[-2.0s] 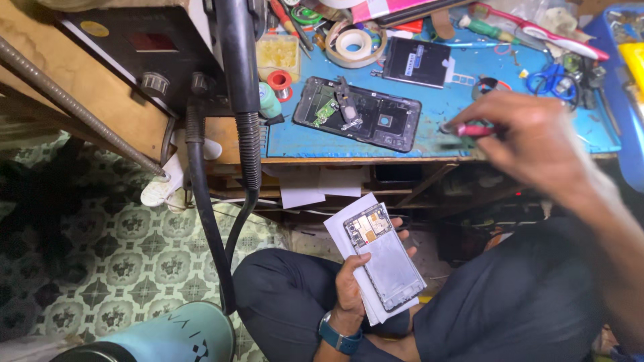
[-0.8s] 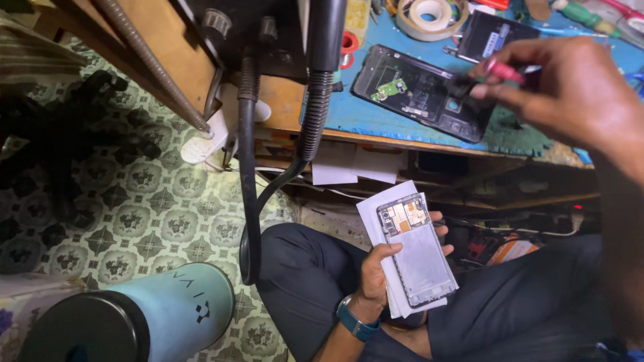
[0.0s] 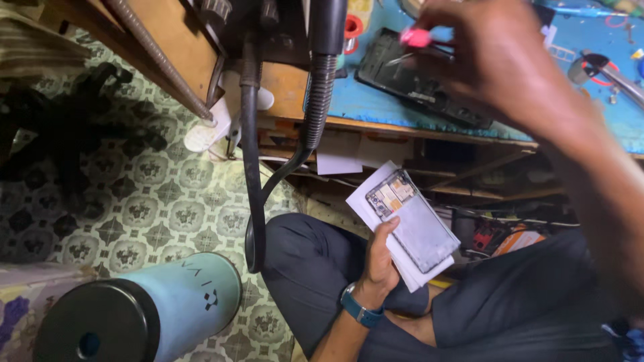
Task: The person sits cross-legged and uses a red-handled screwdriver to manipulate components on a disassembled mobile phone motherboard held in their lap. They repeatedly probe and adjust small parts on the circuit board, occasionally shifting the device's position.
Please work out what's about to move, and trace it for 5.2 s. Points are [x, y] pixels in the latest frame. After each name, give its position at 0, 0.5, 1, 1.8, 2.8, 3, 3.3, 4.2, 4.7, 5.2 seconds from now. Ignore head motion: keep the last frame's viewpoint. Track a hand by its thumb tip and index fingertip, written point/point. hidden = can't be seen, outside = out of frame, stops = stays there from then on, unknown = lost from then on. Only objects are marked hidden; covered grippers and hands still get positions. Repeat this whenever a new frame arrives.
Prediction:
opened phone frame on white paper sheets: [413, 221] [423, 243] [380, 302] [421, 326] [419, 338] [421, 344] [425, 343] [418, 347] [418, 354] [428, 359]
red-handled screwdriver: [423, 40] [600, 295] [457, 303] [532, 327] [488, 347] [475, 340] [467, 332] [479, 327] [462, 298] [467, 298]
small green circuit board: [401, 60] [538, 305] [426, 307] [490, 323] [415, 323] [407, 314] [407, 309] [406, 300] [406, 306] [409, 308]
left hand: [395, 221]/[411, 201] [414, 260]/[393, 226] [354, 327]/[341, 293] [407, 330]/[408, 307] [400, 312]/[408, 288] [381, 309]/[410, 299] [386, 303]/[412, 301] [393, 306]/[415, 306] [386, 309]/[407, 317] [397, 326]/[418, 315]
right hand: [412, 64]/[417, 34] [538, 308]/[538, 294] [433, 317]/[433, 305] [498, 328]/[501, 305] [431, 336]/[432, 320] [423, 322]/[421, 306] [423, 313]/[417, 300] [433, 303]/[439, 284] [422, 308]/[424, 290] [426, 310]/[427, 292]

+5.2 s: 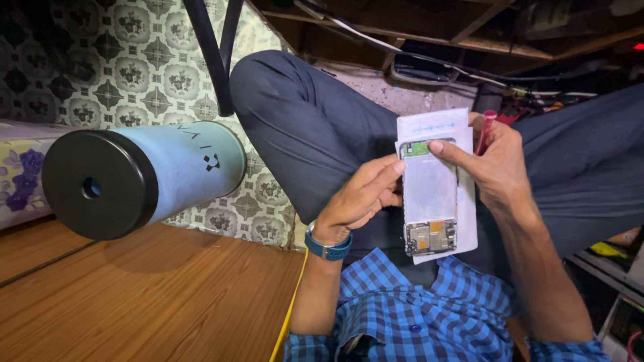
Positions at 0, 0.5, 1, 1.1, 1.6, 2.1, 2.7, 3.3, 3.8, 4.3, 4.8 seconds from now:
opened phone frame on white paper sheets: [430, 197] [446, 187] [458, 182] [460, 181] [468, 180] [450, 188] [432, 191] [431, 196] [420, 201] [421, 207] [423, 206]
red-handled screwdriver: [485, 131] [481, 128] [504, 123] [509, 122] [518, 117] [499, 129] outside outside outside [538, 144] [476, 158]
small green circuit board: [416, 149] [423, 141] [438, 131] [441, 130] [451, 126] [431, 141] [412, 138] [426, 148] [413, 157] [412, 163] [410, 163]
black plastic speaker cover: hidden hidden hidden hidden hidden hidden outside outside outside [467, 138] [423, 161]
left hand: [400, 166]/[425, 159] [416, 165]/[429, 148] [436, 188]/[437, 134] [440, 193]/[436, 131] [440, 201]/[437, 136] [417, 158]/[429, 141] [401, 139]/[415, 135] [415, 148]/[428, 143] [402, 160]/[413, 150] [411, 176]/[415, 151] [412, 176]/[416, 153]
right hand: [434, 146]/[439, 131] [439, 136]/[443, 125] [459, 126]/[459, 116] [464, 123]/[464, 113] [471, 122]/[471, 109] [450, 137]/[456, 123] [571, 10]/outside outside outside [474, 150]/[490, 116] [438, 171]/[440, 148]

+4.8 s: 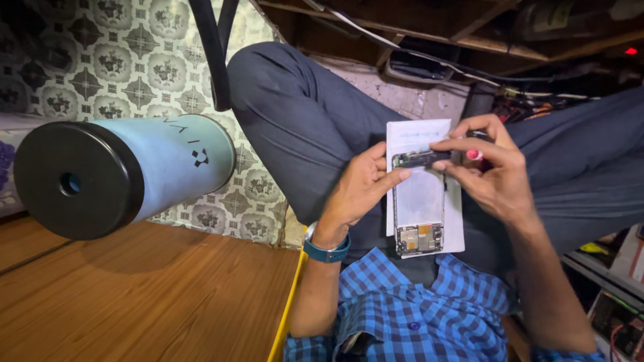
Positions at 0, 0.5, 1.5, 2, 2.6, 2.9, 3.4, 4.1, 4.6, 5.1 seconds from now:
opened phone frame on white paper sheets: [420, 203] [419, 203] [419, 205] [420, 207] [419, 210] [422, 206] [422, 206] [424, 207] [427, 207] [432, 189]
red-handled screwdriver: [474, 155] [492, 144] [461, 159] [451, 167] [449, 167] [458, 162] [449, 168] [466, 146] [470, 144] [481, 128]
black plastic speaker cover: [422, 158] [448, 137] [421, 157] [416, 164] [417, 167] [421, 162] [420, 163] [420, 161] [422, 161] [431, 147]
left hand: [409, 174]/[413, 150] [400, 171]/[410, 144] [401, 173]/[413, 144] [402, 181]/[415, 146] [407, 172]/[415, 147] [411, 181]/[413, 147] [409, 166]/[413, 146] [406, 164]/[412, 145] [402, 156]/[416, 149] [412, 147]/[424, 142]
right hand: [436, 168]/[438, 145] [448, 152]/[453, 132] [432, 167]/[435, 146] [430, 173]/[431, 151] [431, 175]/[430, 152] [437, 169]/[437, 150] [437, 169]/[439, 143] [442, 160]/[435, 153] [441, 157]/[435, 153] [450, 146]/[445, 140]

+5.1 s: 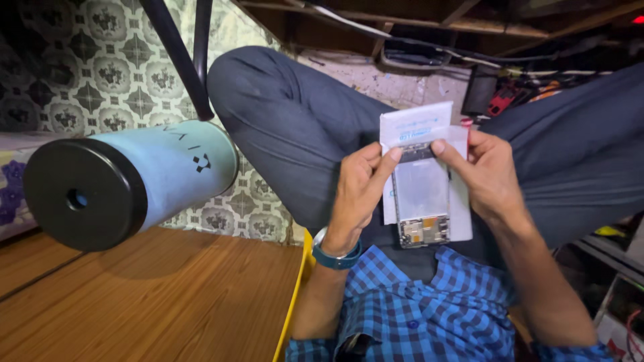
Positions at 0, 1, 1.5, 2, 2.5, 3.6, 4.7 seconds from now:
opened phone frame on white paper sheets: [421, 195] [429, 118] [427, 120] [431, 119] stops
red-handled screwdriver: [467, 129] outside outside outside outside outside outside
black plastic speaker cover: [416, 152] [421, 61] [423, 76] [426, 76] stops
left hand: [396, 154]/[409, 147] [411, 64]/[424, 61] [418, 75]/[423, 81] [418, 76]/[428, 81] [419, 76]/[429, 78] [420, 74]/[429, 81] [423, 72]/[431, 79]
right hand: [436, 150]/[432, 143] outside outside outside outside outside outside

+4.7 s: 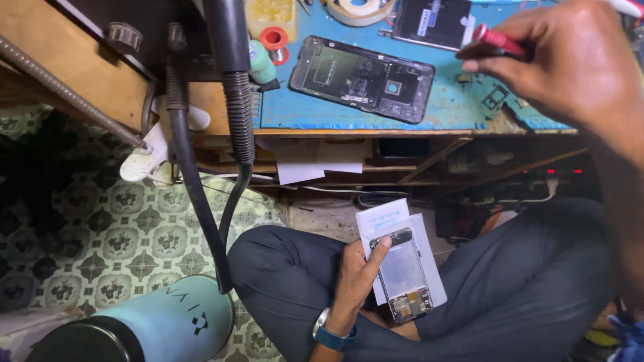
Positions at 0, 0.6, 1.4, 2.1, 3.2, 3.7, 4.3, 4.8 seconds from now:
red-handled screwdriver: [501, 42] [377, 82] [526, 68] [530, 42] [534, 17] [519, 72] [527, 53] [510, 79]
small grey and black flex piece: [507, 53] [507, 53] [507, 53] [507, 53] [507, 53] [507, 53] [499, 57] [497, 27]
right hand: [467, 68]/[472, 46] [373, 101]/[381, 81] [498, 91]/[507, 75] [501, 68]/[490, 58] [505, 45]/[505, 29] [499, 98]/[505, 79] [507, 74]/[519, 57] [499, 97]/[503, 77]

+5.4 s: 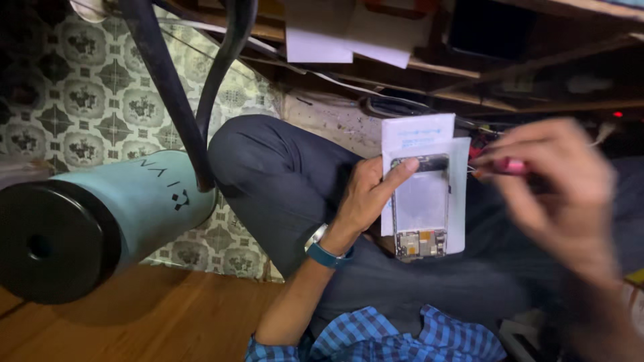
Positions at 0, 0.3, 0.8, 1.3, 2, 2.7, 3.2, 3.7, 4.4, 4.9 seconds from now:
opened phone frame on white paper sheets: [421, 208] [421, 209] [422, 210] [422, 209] [425, 211] [424, 215] [430, 223] [430, 217] [442, 254] [461, 310]
red-handled screwdriver: [506, 166] [457, 160] [458, 166] [464, 166] [527, 173] [493, 162] [440, 148] [439, 145] [467, 207] outside
black plastic speaker cover: [423, 164] [424, 162] [420, 168] [420, 168] [430, 166] [424, 166] hidden hidden hidden [455, 244]
left hand: [412, 164]/[418, 164] [413, 156]/[422, 168] [425, 176]/[425, 171] [428, 177]/[425, 168] [424, 172]/[425, 169] [423, 173]/[426, 161] [414, 162]/[415, 167] [416, 156]/[421, 159] [428, 199]/[442, 198] [426, 247]/[450, 239]
right hand: [499, 161]/[502, 153] [446, 165]/[452, 156] [447, 164]/[447, 159] [444, 167]/[443, 157] [495, 156]/[539, 140] [462, 162]/[535, 154] [433, 163]/[451, 134] [435, 161]/[448, 132] [449, 213]/[500, 203] outside

